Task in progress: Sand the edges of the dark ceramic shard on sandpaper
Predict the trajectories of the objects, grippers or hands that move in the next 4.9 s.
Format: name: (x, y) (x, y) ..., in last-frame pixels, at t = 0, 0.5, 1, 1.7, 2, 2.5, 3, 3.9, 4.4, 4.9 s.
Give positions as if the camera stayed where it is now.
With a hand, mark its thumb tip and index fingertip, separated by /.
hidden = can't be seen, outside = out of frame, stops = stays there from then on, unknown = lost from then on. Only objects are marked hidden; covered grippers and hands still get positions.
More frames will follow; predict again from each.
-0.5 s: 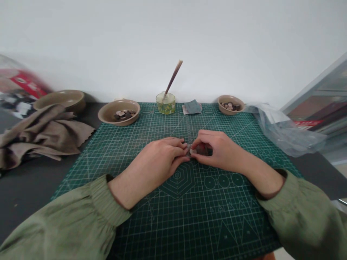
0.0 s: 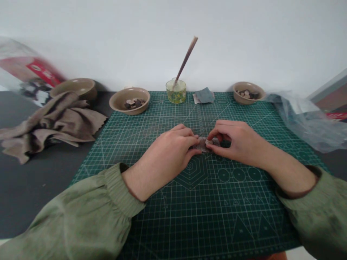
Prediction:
dark ceramic shard: (208, 143) (210, 143) (203, 143) (203, 144) (201, 144) (210, 142) (202, 145) (218, 126) (214, 138) (220, 141)
left hand: (200, 149)/(201, 147) (199, 151)/(198, 150) (198, 150)/(200, 150) (198, 149)/(199, 150) (197, 149)/(198, 149) (198, 151)/(198, 151) (198, 151)/(199, 150) (200, 152)/(201, 144) (217, 147)/(216, 134) (216, 149)/(219, 136)
right hand: (208, 145)/(209, 143) (208, 145)/(209, 144) (206, 145)/(207, 144) (206, 146)/(207, 144) (205, 146)/(206, 145) (207, 145)/(207, 143) (206, 147)/(206, 145) (216, 132)/(219, 128) (215, 148)/(217, 135) (219, 153)/(222, 134)

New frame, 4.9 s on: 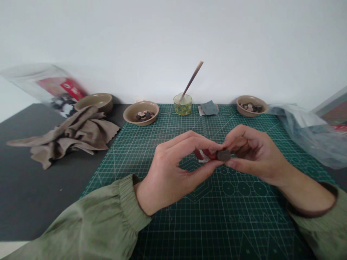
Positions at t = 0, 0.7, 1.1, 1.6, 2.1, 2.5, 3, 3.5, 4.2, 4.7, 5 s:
dark ceramic shard: (224, 155) (227, 157) (210, 139) (206, 142) (198, 127) (198, 127) (203, 130) (203, 131) (204, 132) (202, 130) (200, 126)
worn sandpaper strip with brown back: (209, 157) (209, 157) (209, 157) (214, 157) (219, 137) (206, 101) (206, 105) (206, 105) (218, 104) (224, 94) (226, 135)
blue-grey sandpaper piece: (209, 108) (209, 108) (209, 108) (209, 108) (209, 108) (209, 108) (208, 108) (208, 93) (201, 115) stops
dark grey sandpaper piece: hidden hidden hidden hidden hidden hidden hidden (195, 95) (202, 95) stops
left hand: (221, 163)/(223, 151) (223, 169)/(226, 152) (210, 148)/(209, 139) (205, 149)/(204, 142) (201, 134)/(197, 129) (201, 133)/(198, 129) (203, 136)/(201, 131) (204, 137)/(201, 131) (205, 138)/(203, 133) (203, 137)/(201, 132) (201, 133)/(199, 129)
right hand: (224, 167)/(226, 148) (226, 169)/(229, 150) (223, 143)/(226, 139) (219, 160)/(220, 150) (224, 140)/(225, 137) (218, 98)/(221, 94) (215, 106)/(219, 104) (220, 99)/(222, 98) (216, 104)/(220, 102) (228, 100)/(233, 89) (252, 154)/(236, 152)

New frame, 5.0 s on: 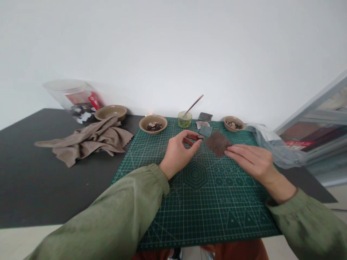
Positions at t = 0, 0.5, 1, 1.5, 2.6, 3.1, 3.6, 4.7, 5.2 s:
worn sandpaper strip with brown back: (218, 143) (220, 143) (206, 150) (206, 150) (206, 150) (206, 150) (206, 150) (207, 131) (204, 127)
dark grey sandpaper piece: (205, 117) (205, 117) (205, 117) (205, 117) (203, 117) (208, 119) (205, 133) stops
pale sandpaper square with blue back: (202, 125) (202, 125) (202, 125) (205, 117) (218, 146) stops
right hand: (234, 157)/(224, 155) (230, 155)/(225, 155) (209, 122)/(211, 122) (211, 115)/(212, 114) (209, 118)/(213, 116) (210, 120)/(209, 118) (210, 140)/(211, 137) (206, 139)/(208, 129) (219, 138)/(224, 133)

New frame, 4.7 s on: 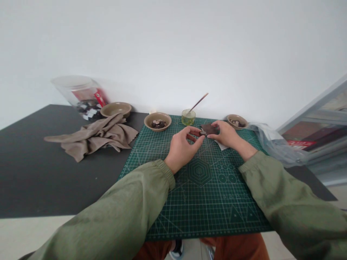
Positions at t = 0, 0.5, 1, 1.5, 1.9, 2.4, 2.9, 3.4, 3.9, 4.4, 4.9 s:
dark ceramic shard: (203, 133) (204, 134) (206, 140) (213, 148) (216, 146) (223, 136) (225, 135) (219, 149) (211, 158) stops
pale sandpaper square with blue back: (222, 145) (223, 143) (212, 159) (212, 159) (212, 159) (216, 148) (214, 147) (209, 159) stops
left hand: (204, 137)/(202, 134) (204, 138)/(202, 135) (206, 144)/(205, 140) (212, 152)/(212, 147) (211, 169)/(213, 148) (212, 152)/(214, 149) (208, 142)/(211, 150) (207, 169)/(209, 155) (207, 167)/(206, 159) (206, 165)/(208, 160) (205, 164)/(207, 158)
right hand: (209, 137)/(211, 127) (222, 136)/(227, 132) (220, 142)/(218, 140) (216, 154)/(215, 147) (217, 151)/(217, 145) (222, 139)/(223, 135) (224, 137)/(223, 134) (222, 153)/(218, 148) (213, 162)/(210, 157) (212, 161)/(210, 157) (212, 160)/(211, 157)

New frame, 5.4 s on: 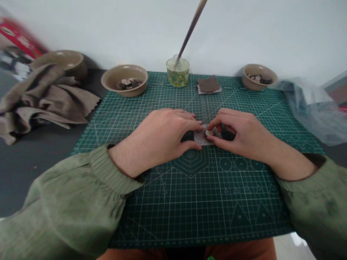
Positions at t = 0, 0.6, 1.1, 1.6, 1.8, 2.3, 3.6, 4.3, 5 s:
left hand: (199, 144)/(204, 131) (202, 144)/(208, 130) (201, 145)/(203, 134) (202, 145)/(204, 135) (201, 142)/(202, 133) (197, 141)/(199, 134) (199, 142)/(198, 137) (198, 141)/(200, 133) (199, 141)/(199, 134)

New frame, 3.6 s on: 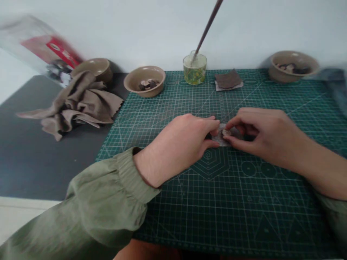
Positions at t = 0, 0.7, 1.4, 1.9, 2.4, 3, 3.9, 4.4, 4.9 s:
dark ceramic shard: (226, 134) (223, 137) (234, 136) (223, 139) (223, 130) (221, 134) (244, 120) (248, 126) (257, 129)
left hand: (218, 143)/(216, 137) (216, 142)/(218, 133) (217, 142)/(217, 134) (217, 142)/(218, 132) (217, 143)/(217, 133) (215, 142)/(217, 131) (237, 138)/(241, 110) (243, 134)/(248, 125) (250, 138)/(258, 124)
right hand: (229, 139)/(231, 136) (229, 139)/(230, 137) (229, 138)/(230, 137) (229, 140)/(230, 138) (230, 137)/(231, 134) (230, 139)/(230, 137) (243, 129)/(244, 120) (250, 148)/(255, 119) (254, 146)/(259, 120)

